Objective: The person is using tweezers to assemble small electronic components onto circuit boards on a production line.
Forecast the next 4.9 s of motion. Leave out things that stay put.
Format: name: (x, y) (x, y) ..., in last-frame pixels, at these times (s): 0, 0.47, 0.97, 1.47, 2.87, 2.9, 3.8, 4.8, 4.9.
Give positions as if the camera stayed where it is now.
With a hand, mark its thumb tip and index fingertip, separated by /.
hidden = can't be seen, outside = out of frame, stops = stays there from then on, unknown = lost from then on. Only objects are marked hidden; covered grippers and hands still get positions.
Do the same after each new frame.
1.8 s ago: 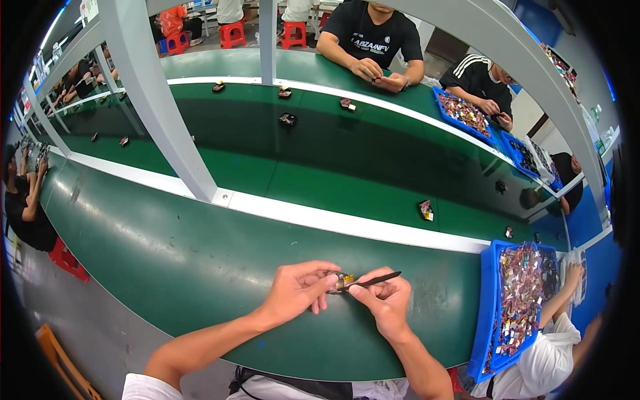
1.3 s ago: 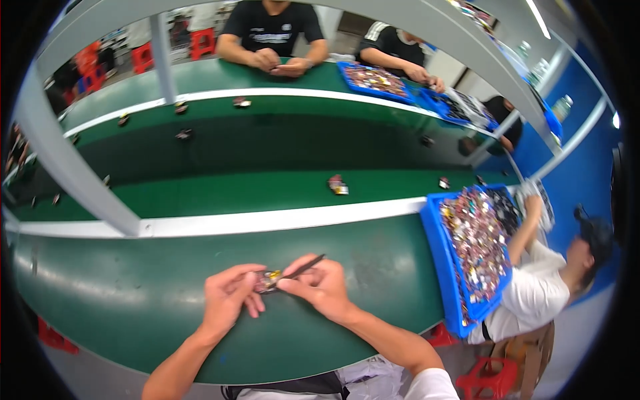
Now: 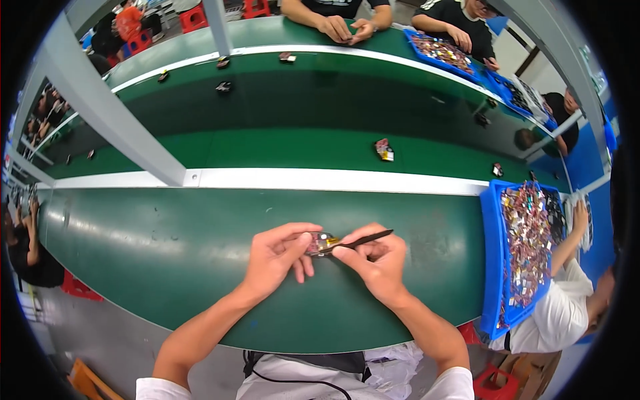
black tweezers: (358, 241) (360, 251) (361, 253) (361, 253) (353, 267) (351, 269) (333, 273) (363, 242) (362, 239)
small black-cased circuit module: (321, 244) (306, 246) (305, 244) (306, 245) (296, 242) (297, 242) (331, 248) (234, 146) (234, 146)
small black-cased circuit module: (384, 150) (384, 150) (384, 150) (384, 150) (384, 150) (384, 150) (384, 150) (384, 150) (318, 157)
left hand: (305, 233)/(317, 228) (306, 233)/(320, 229) (309, 234)/(323, 229) (311, 238)/(323, 231) (314, 242)/(322, 231) (315, 243)/(322, 231) (306, 248)/(309, 237) (296, 118)/(288, 114) (306, 133)/(300, 132)
right hand: (337, 251)/(342, 243) (336, 254)/(343, 249) (336, 255)/(344, 251) (336, 256)/(345, 250) (333, 262)/(334, 261) (333, 262)/(334, 262) (323, 268)/(322, 270) (347, 241)/(355, 237) (345, 239)/(353, 234)

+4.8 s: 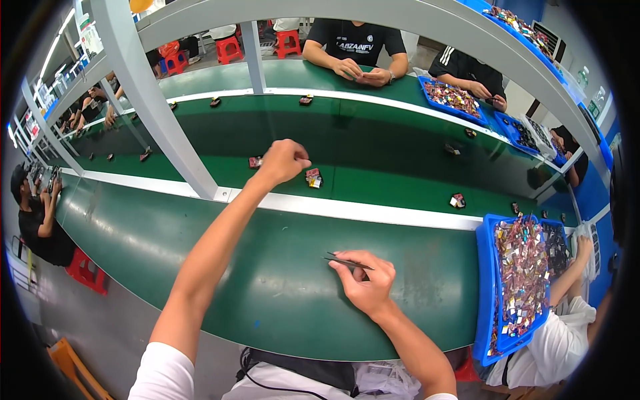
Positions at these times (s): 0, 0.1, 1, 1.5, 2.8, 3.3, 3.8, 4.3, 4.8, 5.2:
black tweezers: (349, 262) (348, 260) (359, 254) (356, 264) (359, 255) (360, 256) (361, 260) (360, 265) (369, 268) (377, 269)
small black-cased circuit module: (314, 178) (310, 180) (306, 245) (315, 250) (318, 249) (318, 250) (321, 255) (325, 260) (335, 261) (347, 265)
left hand: (304, 154)/(298, 150) (312, 167)/(307, 166) (309, 237)/(310, 242) (316, 253)/(320, 250) (315, 257)/(320, 247) (315, 257)/(320, 247) (316, 253)/(326, 250) (319, 256)/(332, 254) (326, 256)/(341, 255) (337, 258)/(350, 259)
right hand: (335, 261)/(341, 256) (334, 259)/(340, 254) (344, 262)/(351, 252) (338, 266)/(346, 261) (347, 262)/(352, 253) (345, 262)/(350, 254) (342, 265)/(350, 259) (341, 271)/(347, 265) (348, 272)/(355, 268) (358, 274)/(364, 269)

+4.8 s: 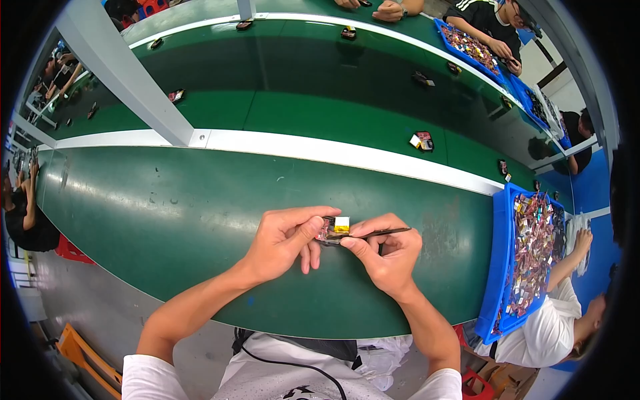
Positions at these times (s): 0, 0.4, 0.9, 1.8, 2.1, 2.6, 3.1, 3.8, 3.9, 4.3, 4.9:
black tweezers: (372, 234) (382, 235) (397, 239) (419, 248) (418, 256) (427, 258) (429, 261) (442, 259) (443, 259) (459, 244) (458, 240)
small black-cased circuit module: (333, 230) (347, 234) (356, 222) (389, 229) (391, 231) (403, 234) (410, 239) (423, 238) (424, 239) (399, 168) (343, 102)
left hand: (319, 217)/(337, 213) (333, 219)/(348, 219) (342, 210)/(351, 208) (378, 225)/(381, 216) (382, 235)/(382, 218) (393, 235)/(392, 221) (397, 238)/(399, 226) (410, 234)/(409, 229) (411, 235)/(409, 230) (384, 157)/(378, 158) (416, 122)/(413, 116)
right hand: (346, 237)/(355, 232) (358, 239)/(367, 234) (374, 241)/(387, 233) (395, 245)/(406, 244) (400, 249)/(405, 250) (409, 251)/(414, 252) (412, 255)/(416, 256) (426, 252)/(430, 254) (427, 252)/(431, 254) (444, 242)/(457, 240) (444, 239)/(456, 234)

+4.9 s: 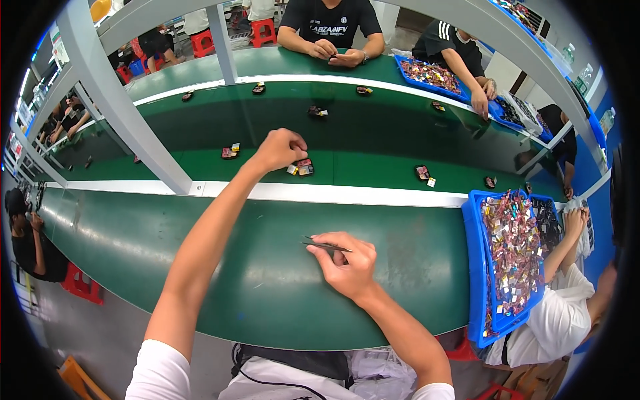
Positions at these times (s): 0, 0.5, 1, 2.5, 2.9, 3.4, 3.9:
black tweezers: (328, 246) (334, 244) (351, 248) (375, 256) (383, 257) (393, 272) (404, 246)
small black-cased circuit module: (303, 167) (288, 177) (313, 241) (343, 248) (351, 250) (360, 256) (370, 240)
left hand: (303, 153)/(304, 148) (281, 166)/(280, 168) (305, 238)/(308, 232) (334, 239)/(338, 240) (341, 240)/(346, 241) (350, 244)/(355, 248) (361, 238)/(364, 232)
right hand: (313, 246)/(319, 240) (319, 247)/(326, 241) (335, 251)/(341, 244) (360, 256)/(366, 253) (369, 256)/(373, 256) (383, 268)/(382, 267) (388, 251)/(396, 242)

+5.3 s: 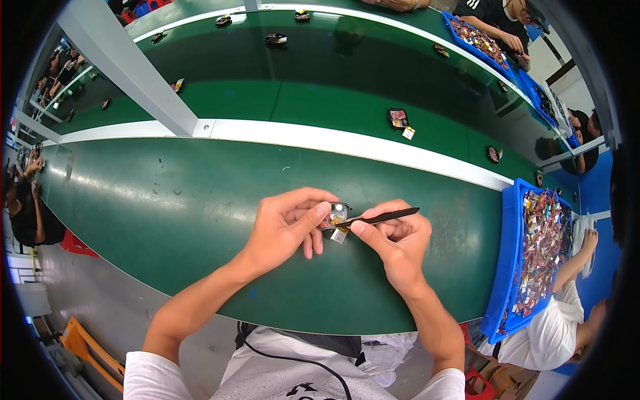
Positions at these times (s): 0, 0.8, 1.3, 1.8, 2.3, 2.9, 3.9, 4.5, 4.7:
black tweezers: (378, 218) (396, 235) (407, 234) (410, 243) (409, 255) (437, 231) (444, 232) (450, 234) (453, 235)
small black-cased circuit module: (336, 216) (358, 214) (369, 217) (380, 222) (389, 225) (336, 109) (307, 90) stops
left hand: (324, 204)/(334, 202) (345, 207)/(354, 197) (356, 208)/(363, 201) (367, 212)/(373, 208) (381, 222)/(384, 211) (328, 100)/(327, 97) (362, 104)/(343, 117) (376, 111)/(359, 119) (381, 116)/(367, 118)
right hand: (356, 224)/(364, 215) (371, 232)/(382, 230) (382, 233)/(393, 228) (389, 242)/(398, 238) (398, 247)/(401, 247) (420, 225)/(433, 224) (427, 232)/(440, 227) (435, 233)/(447, 229) (438, 235)/(449, 230)

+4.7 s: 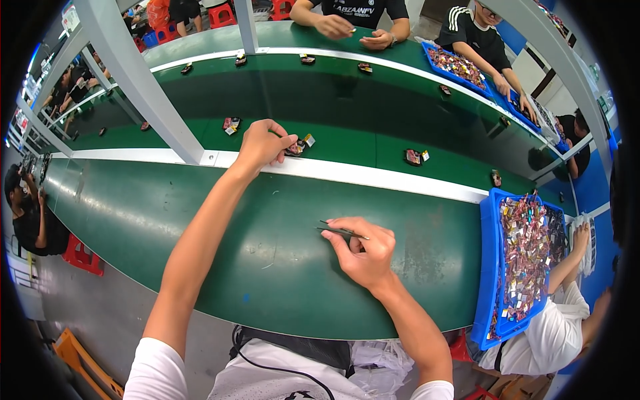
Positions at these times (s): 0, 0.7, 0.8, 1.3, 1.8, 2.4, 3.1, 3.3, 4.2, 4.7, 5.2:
black tweezers: (343, 232) (362, 236) (363, 236) (373, 230) (380, 230) (390, 236) (401, 244) (403, 244) (413, 249) (414, 258) (428, 237)
small black-cased circuit module: (295, 147) (323, 226) (327, 227) (344, 230) (355, 231) (372, 232) (387, 231) (389, 232) (404, 233) (408, 237) (353, 133)
left hand: (294, 139)/(285, 142) (314, 221)/(311, 219) (317, 221)/(314, 220) (330, 227)/(329, 223) (339, 229)/(340, 220) (352, 226)/(357, 222) (362, 227)/(365, 221) (365, 227)/(367, 221) (380, 232)/(380, 224) (383, 236)/(383, 227) (321, 127)/(317, 124)
right hand: (329, 232)/(336, 227) (344, 239)/(352, 232) (344, 240)/(352, 233) (355, 236)/(361, 229) (363, 236)/(368, 230) (373, 240)/(379, 235) (383, 244)/(392, 241) (385, 245)/(394, 241) (397, 248)/(404, 246) (398, 252)/(403, 253) (414, 236)/(422, 232)

